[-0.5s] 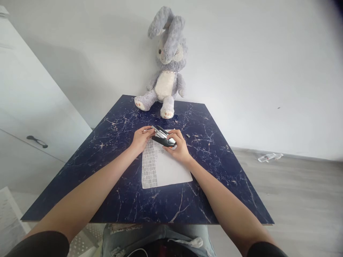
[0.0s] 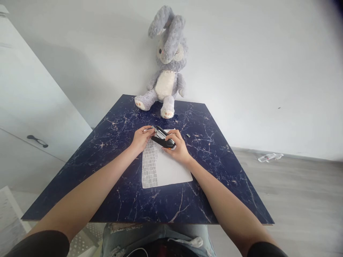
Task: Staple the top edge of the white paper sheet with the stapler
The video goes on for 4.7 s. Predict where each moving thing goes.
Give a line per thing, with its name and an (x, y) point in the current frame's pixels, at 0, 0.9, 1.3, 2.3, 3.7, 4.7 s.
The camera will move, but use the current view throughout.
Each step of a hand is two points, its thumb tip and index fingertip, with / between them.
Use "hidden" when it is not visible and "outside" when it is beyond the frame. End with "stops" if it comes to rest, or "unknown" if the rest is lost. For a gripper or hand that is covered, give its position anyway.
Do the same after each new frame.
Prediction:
black stapler with orange button: (163, 138) (168, 133) (173, 135) (169, 141) (133, 160) (133, 160)
white printed paper sheet: (165, 161) (165, 161) (165, 161) (165, 161) (170, 167) (134, 172)
left hand: (155, 129)/(152, 127) (158, 130)/(157, 129) (161, 134)/(161, 132) (165, 143)/(162, 140) (166, 147)/(166, 138) (131, 150)/(143, 145)
right hand: (163, 148)/(166, 141) (177, 132)/(176, 132) (184, 128)/(179, 134) (177, 130)/(175, 137) (195, 138)/(190, 136) (144, 136)/(144, 131)

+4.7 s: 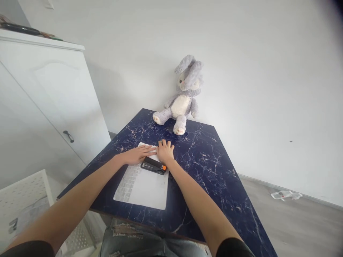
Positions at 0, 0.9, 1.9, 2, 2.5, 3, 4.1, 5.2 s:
black stapler with orange button: (154, 166) (154, 166) (154, 166) (154, 166) (154, 166) (154, 166) (177, 158) (179, 155)
white printed paper sheet: (145, 177) (140, 173) (142, 172) (142, 173) (158, 172) (167, 172) stops
left hand: (146, 157)/(156, 154) (139, 149)/(141, 143) (142, 147)/(137, 152) (142, 147)/(137, 152) (149, 149)/(148, 153) (157, 150)/(155, 153) (164, 147)/(167, 147) (170, 158)/(170, 153)
right hand: (158, 146)/(158, 142) (155, 158)/(149, 151) (168, 154)/(168, 152) (169, 154)/(167, 153) (176, 150)/(176, 149) (183, 150)/(183, 151) (173, 163)/(173, 154) (177, 158)/(176, 152)

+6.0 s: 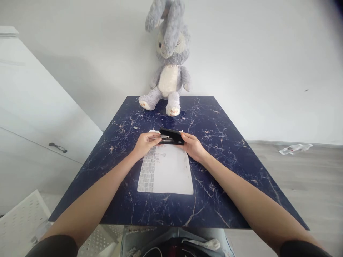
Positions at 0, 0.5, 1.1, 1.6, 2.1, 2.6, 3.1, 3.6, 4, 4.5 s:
black stapler with orange button: (171, 136) (171, 137) (172, 137) (173, 138) (173, 138) (174, 136) (172, 136) (171, 138) (175, 133) (169, 155)
left hand: (162, 140)/(161, 137) (160, 138)/(161, 135) (163, 145)/(163, 137) (163, 146)/(165, 135) (163, 146)/(165, 135) (162, 141)/(164, 134) (159, 136)/(160, 133) (158, 136)/(158, 133) (156, 134)/(156, 132) (153, 131)/(153, 130)
right hand: (182, 134)/(176, 134) (181, 133)/(172, 135) (183, 131)/(177, 136) (185, 130)/(180, 136) (185, 131)/(182, 135) (187, 131)/(183, 134) (185, 134)/(183, 131) (180, 140)/(179, 137) (187, 135)/(185, 131) (175, 139)/(174, 142)

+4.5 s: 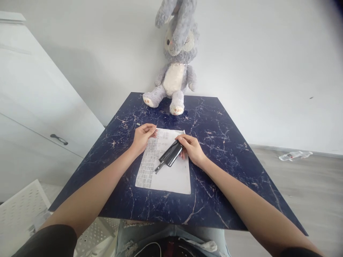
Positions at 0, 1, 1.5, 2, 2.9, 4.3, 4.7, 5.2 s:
black stapler with orange button: (171, 153) (168, 156) (172, 153) (172, 153) (176, 145) (179, 142) stops
white printed paper sheet: (164, 161) (164, 161) (164, 161) (164, 161) (165, 154) (172, 161) stops
left hand: (157, 128)/(156, 127) (167, 145)/(163, 140) (144, 127)/(146, 122) (140, 130)/(145, 127) (159, 134)/(161, 132) (154, 130)/(159, 126) (157, 128)/(160, 128) (166, 143)/(166, 137)
right hand: (179, 138)/(176, 141) (172, 151)/(164, 146) (190, 132)/(187, 128) (192, 132)/(192, 129) (179, 149)/(176, 142) (182, 146)/(180, 139) stops

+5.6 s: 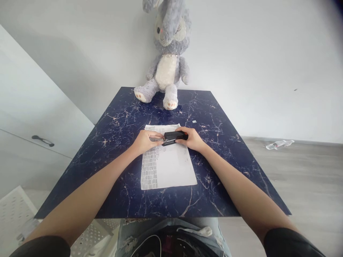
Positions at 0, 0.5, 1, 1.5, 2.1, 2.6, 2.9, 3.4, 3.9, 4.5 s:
black stapler with orange button: (174, 137) (175, 137) (175, 137) (176, 137) (179, 134) (182, 132) (179, 135) (174, 138) (183, 129) (185, 130)
white printed paper sheet: (167, 157) (167, 157) (167, 157) (167, 157) (167, 157) (167, 157) (167, 157) (167, 157) (167, 157) (159, 168)
right hand: (176, 141)/(175, 134) (177, 141)/(175, 134) (176, 141)/(175, 134) (177, 140)/(176, 133) (180, 137)/(180, 130) (184, 135)/(186, 124) (181, 139)/(182, 127) (177, 141)/(177, 130) (183, 131)/(187, 123) (184, 133)/(187, 125)

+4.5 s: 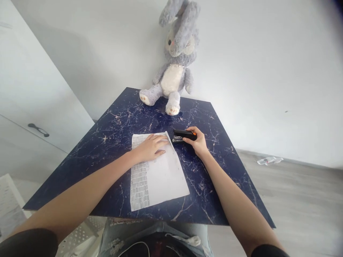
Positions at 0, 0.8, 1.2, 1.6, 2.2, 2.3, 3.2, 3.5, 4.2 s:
black stapler with orange button: (184, 136) (179, 139) (176, 138) (175, 139) (174, 139) (174, 139) (177, 138) (188, 134) (189, 132)
left hand: (165, 150)/(169, 145) (164, 154)/(174, 148) (167, 154)/(177, 147) (170, 154)/(178, 148) (171, 154)/(176, 149) (171, 154)/(176, 149) (169, 154)/(176, 146) (169, 149)/(174, 143) (141, 117)/(132, 130)
right hand: (183, 138)/(187, 131) (176, 139)/(175, 135) (176, 135)/(173, 136) (175, 135)/(173, 136) (174, 136)/(172, 137) (174, 136)/(172, 136) (174, 138)/(173, 133) (187, 133)/(187, 129) (188, 132)/(188, 127)

